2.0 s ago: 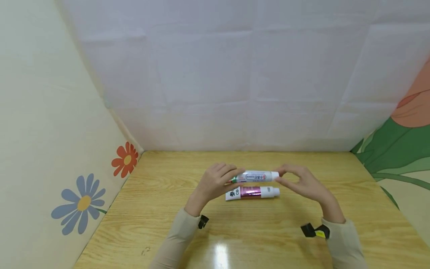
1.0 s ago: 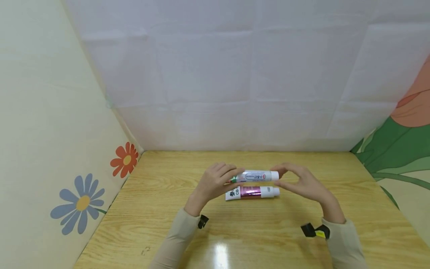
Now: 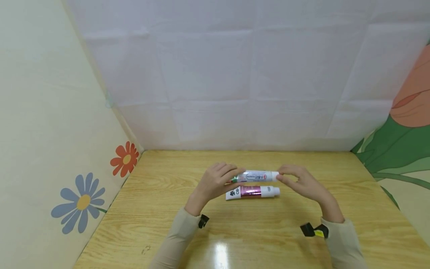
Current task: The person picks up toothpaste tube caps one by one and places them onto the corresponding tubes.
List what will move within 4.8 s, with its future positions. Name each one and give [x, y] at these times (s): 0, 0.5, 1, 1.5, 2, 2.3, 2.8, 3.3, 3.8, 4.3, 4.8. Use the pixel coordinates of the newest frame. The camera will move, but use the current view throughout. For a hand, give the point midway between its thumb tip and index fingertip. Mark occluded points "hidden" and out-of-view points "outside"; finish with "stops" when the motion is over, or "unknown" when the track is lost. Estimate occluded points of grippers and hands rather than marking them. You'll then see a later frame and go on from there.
white and green toothpaste tube: [251, 176] [251, 176] [250, 176] [251, 176] [250, 175] [251, 178] [252, 190] [252, 199] [251, 203] [252, 205] [252, 210]
white toothpaste cap: [275, 176] [275, 175] [275, 176] [275, 176] [274, 174] [275, 179] [275, 191] [276, 199] [277, 204] [278, 206] [278, 211]
left hand: [237, 178] [237, 177] [236, 177] [237, 177] [236, 177] [237, 180] [237, 191] [236, 200] [234, 204] [233, 207] [231, 212]
right hand: [268, 179] [266, 177] [266, 178] [267, 179] [265, 178] [265, 182] [264, 194] [266, 202] [267, 207] [268, 208] [269, 213]

